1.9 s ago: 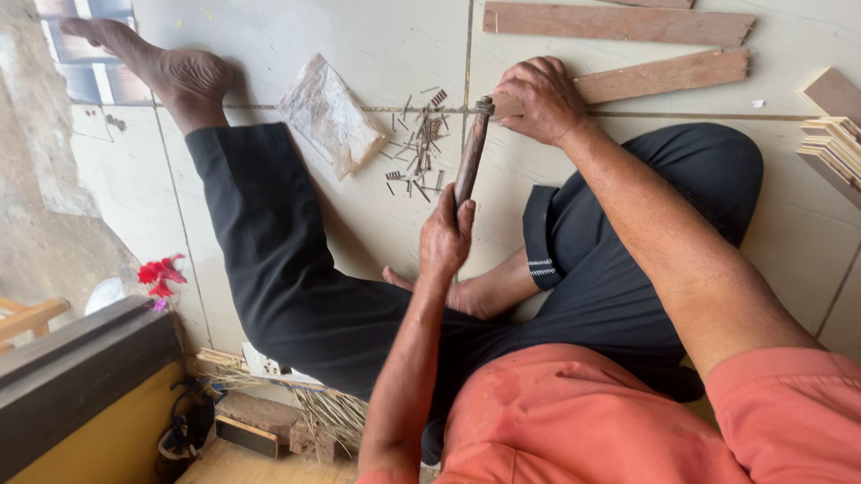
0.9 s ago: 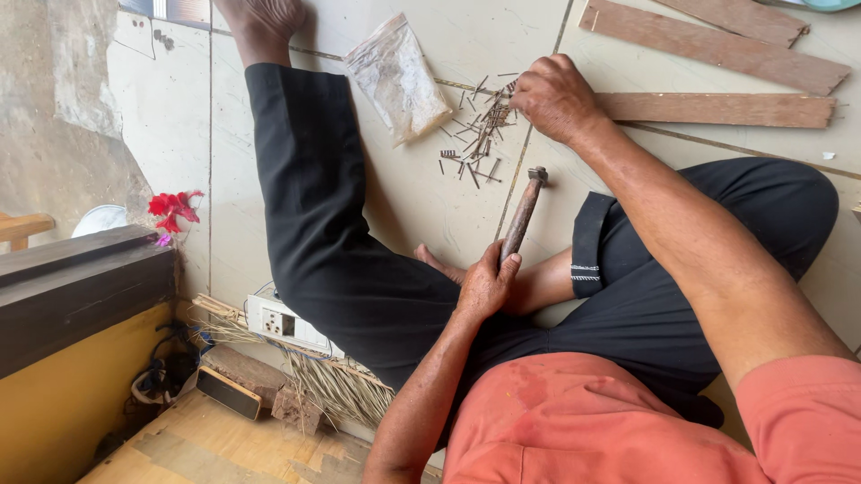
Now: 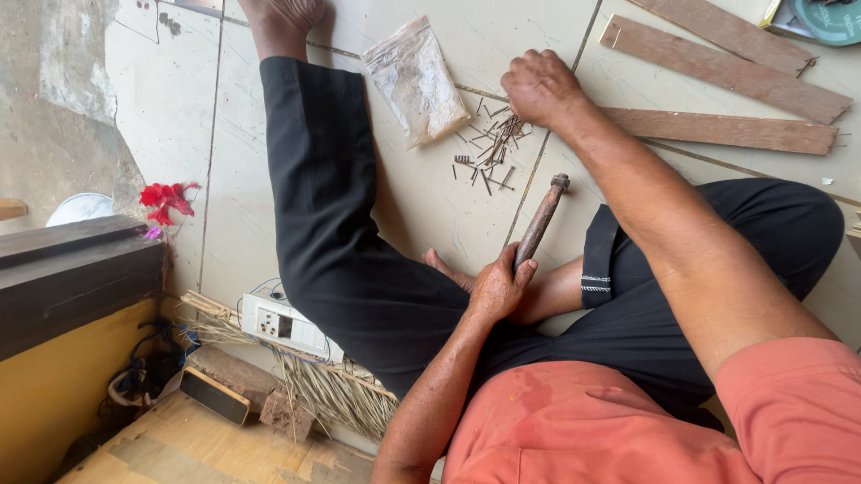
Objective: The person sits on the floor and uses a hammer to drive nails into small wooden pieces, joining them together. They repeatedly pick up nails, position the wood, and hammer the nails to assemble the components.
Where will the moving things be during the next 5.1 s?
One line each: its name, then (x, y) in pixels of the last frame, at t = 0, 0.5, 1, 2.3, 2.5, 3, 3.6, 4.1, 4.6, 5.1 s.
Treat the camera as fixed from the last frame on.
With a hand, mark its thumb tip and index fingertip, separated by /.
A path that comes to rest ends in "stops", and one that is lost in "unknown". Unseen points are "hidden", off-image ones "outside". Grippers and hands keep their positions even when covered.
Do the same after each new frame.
hammer with wooden handle: (541, 222) (537, 225) (536, 224) (527, 179) (559, 146) (572, 134) (564, 139) (542, 138) (547, 144) (501, 232)
small nail: hidden (603, 98) (579, 108) (580, 99) hidden hidden hidden hidden hidden hidden
left hand: (535, 260)/(518, 243) (531, 263)/(515, 243) (529, 265)/(512, 246) (530, 229)/(513, 206) (553, 202)/(535, 179) (562, 195)/(540, 161) (557, 201)/(536, 170) (536, 191)/(513, 161) (537, 202)/(519, 172) (508, 271)/(503, 262)
right hand: (523, 88)/(528, 89) (603, 96)/(603, 88) (584, 107)/(585, 104) (580, 108)/(581, 91) (580, 109)/(581, 84) (572, 111)/(583, 96) (609, 107)/(605, 58) (613, 110)/(608, 59) (610, 114)/(602, 64) (563, 143)/(580, 94)

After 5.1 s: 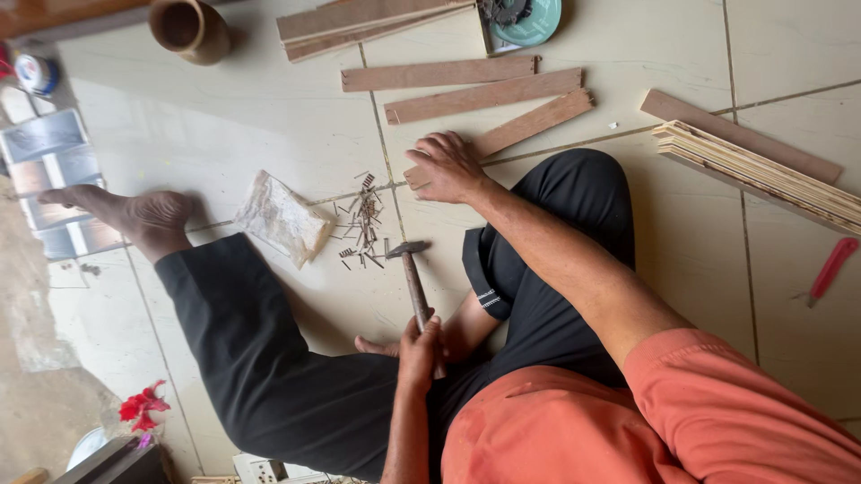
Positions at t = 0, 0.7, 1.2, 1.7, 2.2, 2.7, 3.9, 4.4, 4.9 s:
hammer with wooden handle: (414, 286) (420, 290) (417, 293) (429, 288) (445, 297) (446, 296) (450, 260) (453, 259) (444, 268)
thick plywood strip: hidden hidden hidden hidden hidden hidden (489, 103) (493, 98) (480, 123)
plywood strip with cross grain: hidden hidden hidden hidden hidden hidden (492, 118) (490, 115) (484, 135)
left hand: (435, 316)/(433, 309) (444, 327)/(424, 311) (441, 329)/(416, 311) (447, 333)/(421, 311) (468, 344)/(446, 319) (469, 345)/(452, 320) (463, 307)/(444, 284) (465, 306)/(447, 282) (456, 315)/(438, 293)
right hand: (422, 193)/(409, 153) (450, 147)/(437, 143) (445, 173)/(425, 154) (625, 43)/(638, 5) unknown

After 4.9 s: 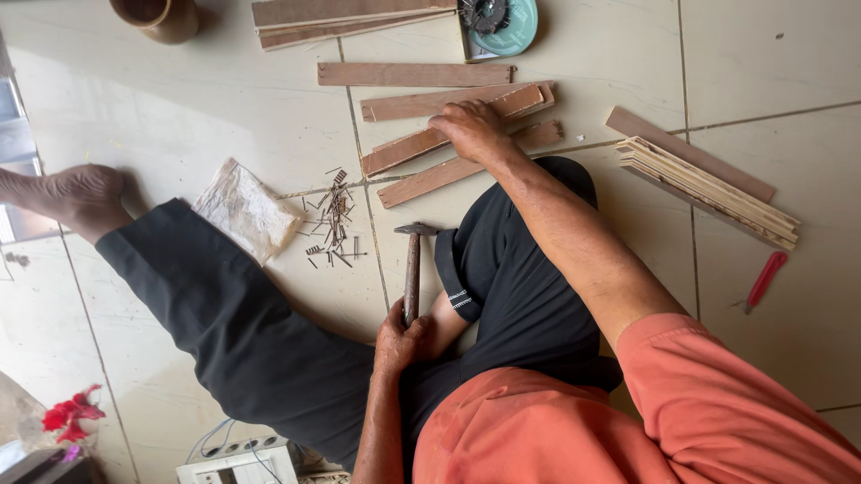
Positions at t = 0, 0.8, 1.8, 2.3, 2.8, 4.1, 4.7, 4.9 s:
hammer with wooden handle: (413, 272) (415, 267) (404, 270) (416, 266) (401, 265) (360, 357) stops
thin plywood strip with nails at its ends: (464, 167) (464, 167) (464, 167) (464, 167) (464, 167) (466, 159) (379, 246) (373, 255)
thick plywood strip: (453, 132) (449, 128) (455, 118) (507, 75) hidden (486, 219) (447, 256) (447, 260)
left hand: (423, 319)/(406, 297) (420, 320)/(400, 300) (422, 316)/(404, 293) (421, 322)/(404, 301) (421, 320)/(403, 300) (402, 204)/(391, 183) (377, 283)/(333, 258) (381, 281)/(339, 267)
right hand: (460, 135)/(431, 126) (444, 135)/(424, 122) (445, 141)/(429, 113) (500, 93)/(502, 60) (597, 11)/(594, 2) (479, 243)/(473, 190) (443, 281)/(431, 234) (440, 286)/(431, 235)

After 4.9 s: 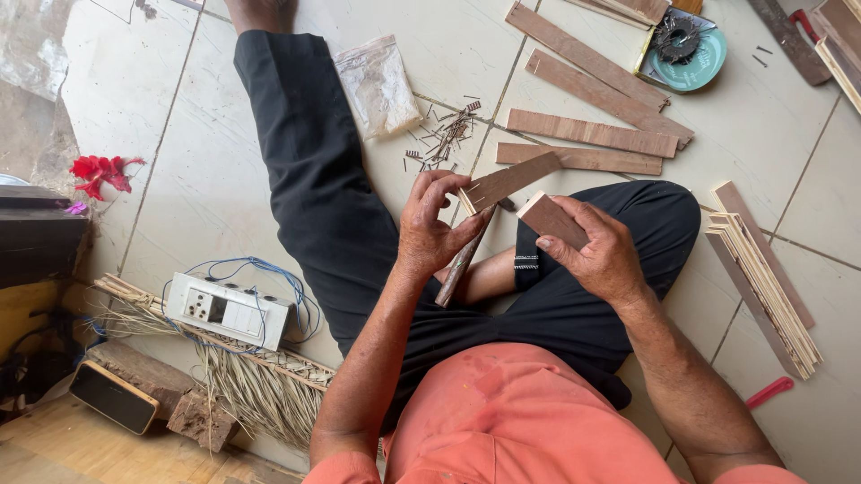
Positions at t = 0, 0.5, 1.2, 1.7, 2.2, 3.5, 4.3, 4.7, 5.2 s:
thin plywood strip with nails at its ends: (510, 180) (447, 180) (472, 159) (489, 185) (490, 198) (751, 207) (715, 201) (717, 189) (720, 192)
thick plywood strip: (556, 225) (615, 210) (561, 248) (546, 262) (533, 270) (625, 210) (553, 170) stops
left hand: (488, 212)/(467, 177) (476, 189)/(445, 160) (480, 173)/(472, 140) (476, 204)/(495, 164) (493, 213)/(492, 183) (616, 244)/(626, 167) (557, 196)/(566, 133) stops
right hand: (537, 242)/(553, 197) (611, 185)/(632, 138) (525, 203)/(530, 153) (504, 232)/(510, 163) (494, 242)/(494, 177) (696, 249)/(694, 162) (588, 203)/(602, 143) (583, 198)/(594, 141) (582, 202)/(590, 135)

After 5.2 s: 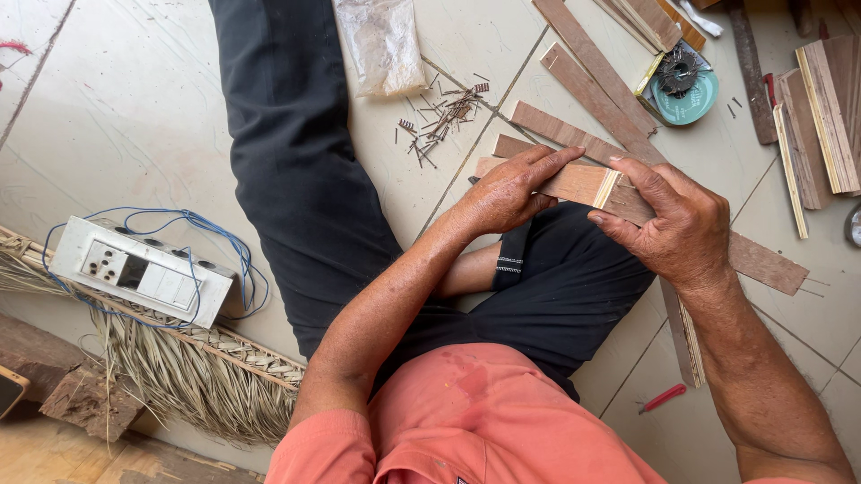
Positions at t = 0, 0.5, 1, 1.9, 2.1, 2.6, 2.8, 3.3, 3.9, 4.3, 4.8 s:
thin plywood strip with nails at its ends: (706, 235) (707, 235) (700, 237) (695, 239) (693, 239) (689, 239) (689, 239) (700, 236) (698, 240) stops
left hand: (552, 206)/(581, 146) (552, 207)/(583, 151) (582, 193)/(594, 171) (590, 188)/(603, 171) (595, 177)/(601, 180) (593, 176)/(597, 183) (593, 173)/(598, 180) (586, 215)/(605, 153) (590, 219)/(607, 166) (589, 223)/(610, 166) (587, 218)/(614, 175)
right hand: (587, 221)/(616, 157) (590, 221)/(618, 164) (584, 219)/(613, 168) (584, 217)/(616, 168) (582, 219)/(614, 169) (575, 219)/(608, 170) (578, 217)/(609, 168) (586, 208)/(616, 165) (588, 216)/(615, 166) (587, 219)/(619, 169) (594, 213)/(617, 176)

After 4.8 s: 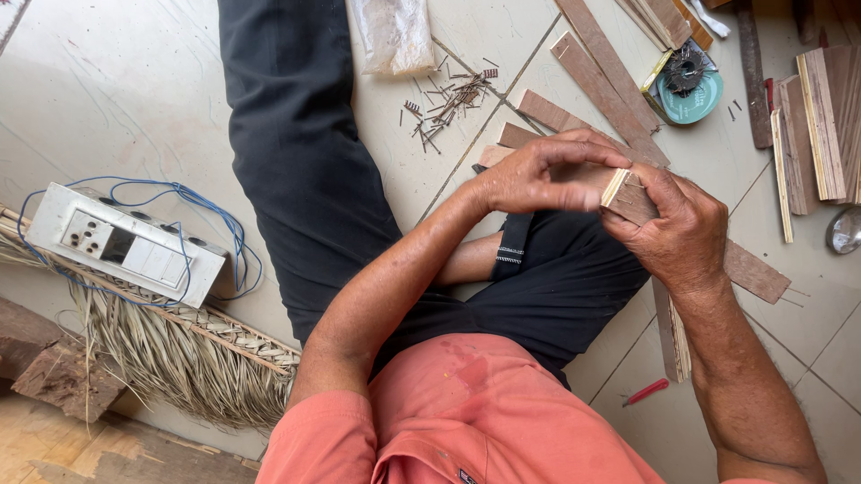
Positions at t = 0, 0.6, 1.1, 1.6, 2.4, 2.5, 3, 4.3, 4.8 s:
hammer with wooden handle: hidden (447, 242) (461, 225) (483, 222) (593, 317) (551, 241) (573, 264) (515, 313) (539, 241)
thin plywood strip with nails at its ends: (700, 239) (702, 240) (686, 241) (667, 241) stops
thick plywood strip: (565, 175) (562, 172) (532, 164) hidden hidden hidden hidden hidden hidden
left hand: (598, 211)/(627, 169) (557, 166)/(565, 131) (422, 261)/(426, 222) (432, 302)/(418, 232) (459, 336)/(469, 262) (422, 301)/(421, 236) (437, 324)/(437, 255) (397, 348)/(398, 287) (411, 303)/(413, 239)
right hand: (602, 206)/(629, 170) (590, 198)/(619, 168) (540, 204)/(572, 152) (533, 197)/(560, 153) (524, 201)/(553, 146) (525, 200)/(548, 151) (521, 204)/(548, 153) (525, 206)/(543, 157) (529, 206)/(544, 175)

